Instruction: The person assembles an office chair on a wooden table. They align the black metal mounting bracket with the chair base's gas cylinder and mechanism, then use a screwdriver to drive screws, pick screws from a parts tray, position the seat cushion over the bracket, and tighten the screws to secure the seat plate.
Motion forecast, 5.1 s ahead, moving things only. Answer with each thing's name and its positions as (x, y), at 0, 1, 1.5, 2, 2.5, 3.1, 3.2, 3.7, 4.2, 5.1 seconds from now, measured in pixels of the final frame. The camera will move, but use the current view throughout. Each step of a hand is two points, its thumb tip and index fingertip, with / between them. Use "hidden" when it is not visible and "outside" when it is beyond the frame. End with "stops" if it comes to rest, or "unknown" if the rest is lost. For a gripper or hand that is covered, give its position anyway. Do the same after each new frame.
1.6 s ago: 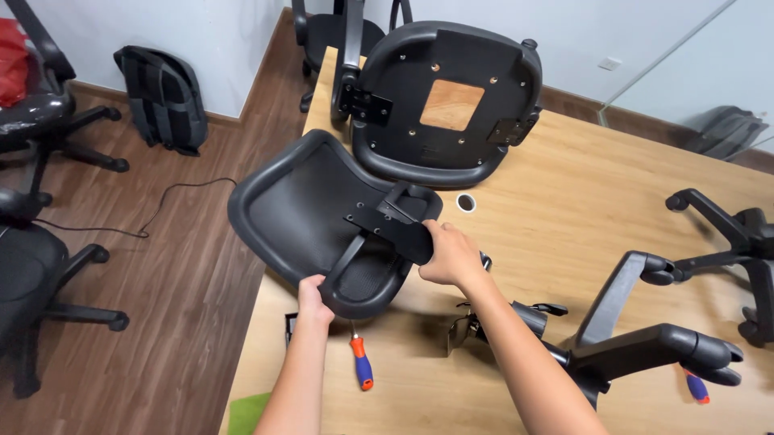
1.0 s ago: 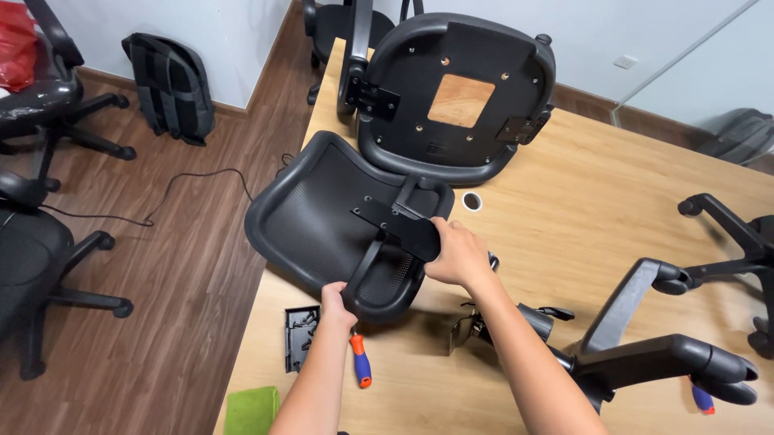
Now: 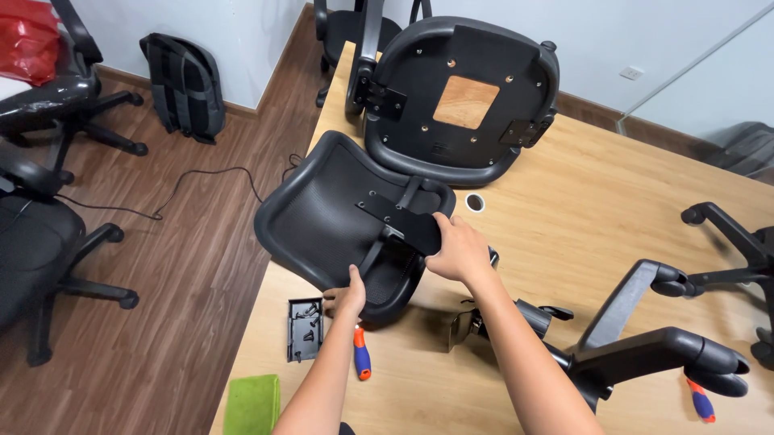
black mesh chair backrest: (348, 226) (336, 238) (335, 228) (331, 225) (325, 227) stops
chair base with mechanism and black metal bracket: (537, 336) (508, 343) stops
small black screw: hidden hidden hidden hidden (314, 312) (320, 318) (322, 315) (330, 314) (337, 309) (344, 297)
left hand: (352, 265)/(321, 295) (316, 311)/(316, 304) (313, 345)/(309, 330) (311, 332)/(308, 328) (313, 316)/(314, 306) (319, 319)/(316, 309) (318, 317)/(315, 308) (303, 335)/(309, 320) (302, 328)/(299, 309) (323, 300)/(314, 281)
right hand: (436, 258)/(438, 213) (363, 278)/(367, 260) (338, 309)/(338, 301) (341, 318)/(341, 308) (327, 324)/(324, 309) (321, 329)/(315, 312) (322, 324)/(318, 313) (333, 321)/(331, 310) (339, 317)/(340, 298) (343, 304)/(339, 291)

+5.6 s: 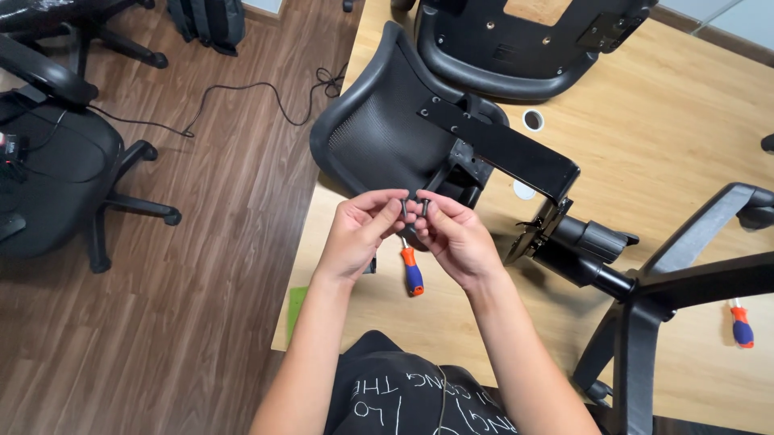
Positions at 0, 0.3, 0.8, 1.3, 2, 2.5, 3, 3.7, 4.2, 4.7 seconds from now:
small black screw: (424, 209) (420, 213) (398, 229) (380, 251) hidden hidden hidden hidden hidden hidden
small black screw: (403, 209) (401, 213) (364, 217) hidden hidden hidden hidden hidden hidden hidden
small black screw: hidden hidden hidden hidden hidden hidden hidden (384, 224) (399, 232) (453, 177)
left hand: (394, 202)/(404, 192) (394, 206)/(405, 196) (361, 217)/(365, 209) (361, 245)/(361, 236) (364, 228)/(363, 226) (352, 230)/(362, 227) (351, 232)/(358, 224) (366, 240)/(367, 232) stops
right hand: (434, 205)/(421, 194) (428, 210)/(414, 196) (402, 226)/(393, 216) (378, 255)/(380, 251) (378, 257)/(376, 251) (373, 251)/(376, 244) (370, 240)/(375, 229) (383, 231)/(384, 208) (399, 237)/(400, 216) (454, 189)/(451, 168)

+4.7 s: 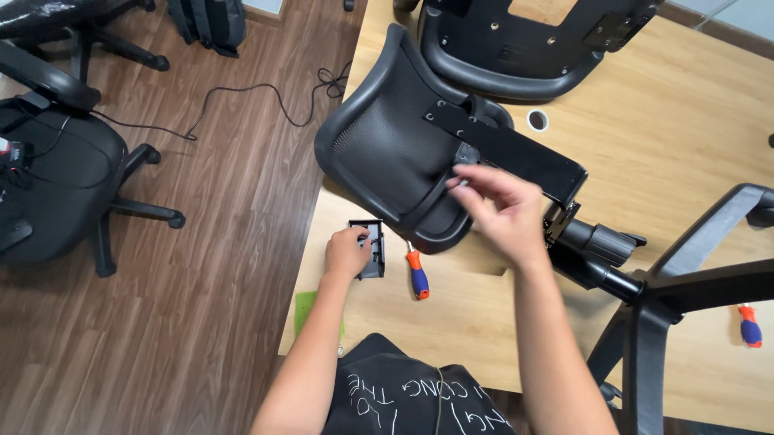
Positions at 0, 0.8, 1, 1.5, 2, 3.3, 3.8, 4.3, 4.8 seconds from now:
black mesh chair backrest: (405, 139) (405, 138) (404, 136) (405, 134) (404, 134) (410, 138) (421, 138) (413, 135) (415, 136)
small black screw: (457, 180) (481, 107) (479, 108) (471, 112) (468, 124) (496, 132) (501, 125) (492, 132) (492, 133)
left hand: (368, 242)/(368, 233) (441, 184)/(430, 174) (456, 181)/(445, 167) (467, 166)/(454, 153) (462, 153)/(449, 159) (453, 137)/(442, 147) (461, 135)/(450, 151) (445, 111)/(439, 153) (461, 135)/(444, 147)
right hand: (458, 192)/(456, 171) (489, 111)/(486, 98) (485, 112)/(480, 99) (475, 116)/(473, 111) (472, 124)/(470, 127) (499, 133)/(502, 137) (504, 128)/(502, 124) (497, 135)/(493, 127) (497, 137)/(493, 129)

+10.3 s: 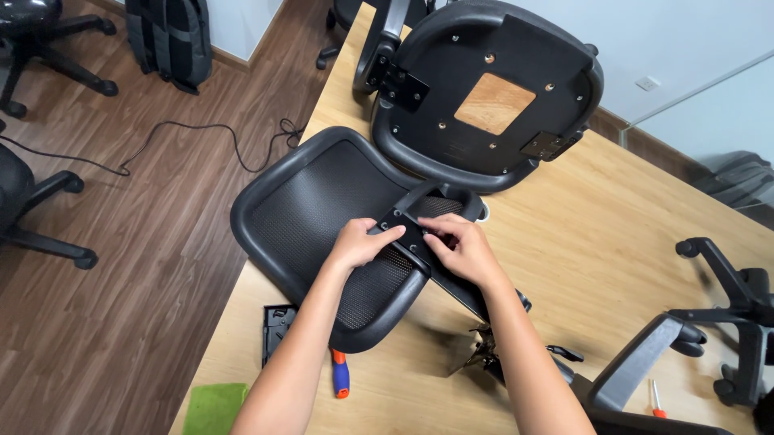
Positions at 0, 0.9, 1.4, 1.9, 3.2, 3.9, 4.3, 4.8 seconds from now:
chair base with mechanism and black metal bracket: (556, 375) (556, 375) (556, 375) (556, 375) (558, 375) (558, 380) (565, 390) (560, 396)
left hand: (402, 229)/(389, 239) (403, 229)/(389, 239) (402, 228)/(388, 240) (402, 228)/(387, 238) (404, 226)/(389, 240) (385, 226)/(375, 235) (298, 290)/(290, 280) (290, 350)/(293, 340)
right hand: (427, 239)/(421, 223) (429, 233)/(426, 225) (430, 236)/(425, 227) (428, 239)/(423, 226) (421, 205)/(423, 215) (398, 211)/(412, 222) stops

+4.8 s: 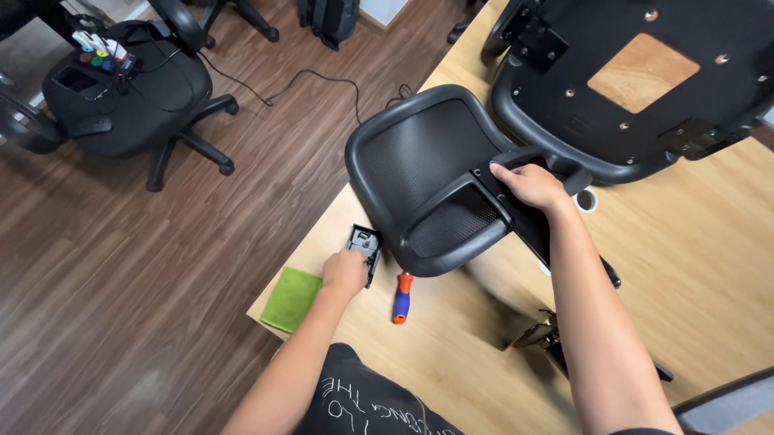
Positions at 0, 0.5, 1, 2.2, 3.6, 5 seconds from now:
small black screw: hidden hidden (391, 220) (478, 168) stops
left hand: (361, 270)/(365, 263) (363, 261)/(364, 255) (389, 225)/(391, 212) (478, 168)/(478, 160) (478, 172)/(475, 167) (477, 172)/(481, 164)

